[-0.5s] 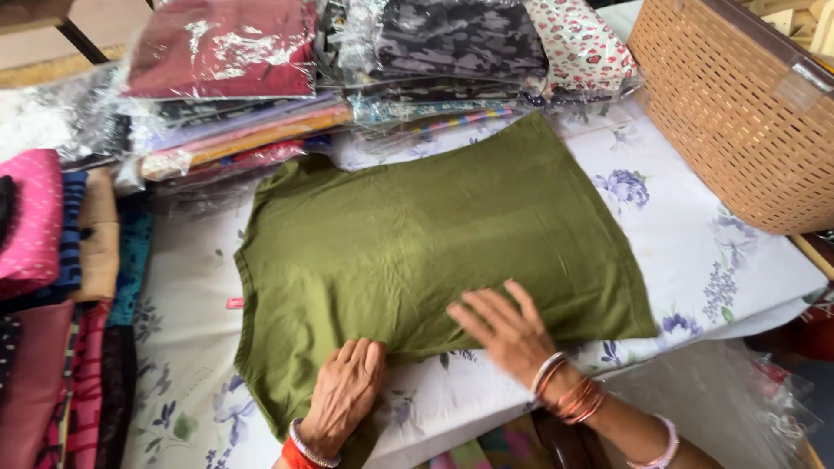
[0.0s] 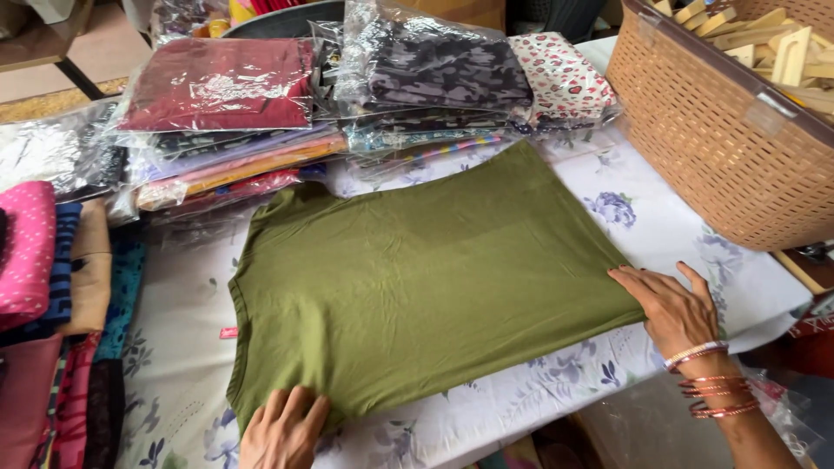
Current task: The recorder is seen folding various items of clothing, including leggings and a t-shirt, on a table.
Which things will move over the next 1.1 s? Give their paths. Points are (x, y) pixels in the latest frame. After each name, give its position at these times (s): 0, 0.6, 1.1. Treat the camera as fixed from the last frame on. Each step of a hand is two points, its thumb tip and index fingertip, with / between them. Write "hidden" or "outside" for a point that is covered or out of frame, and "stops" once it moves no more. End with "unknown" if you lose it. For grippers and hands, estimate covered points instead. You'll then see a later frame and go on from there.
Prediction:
olive green t-shirt: (424, 284) (423, 296) (429, 304)
left hand: (318, 422)/(328, 399) (325, 439)/(326, 425) (353, 380)/(353, 351)
right hand: (657, 311)/(615, 269) (661, 332)/(609, 291) (603, 301)/(579, 259)

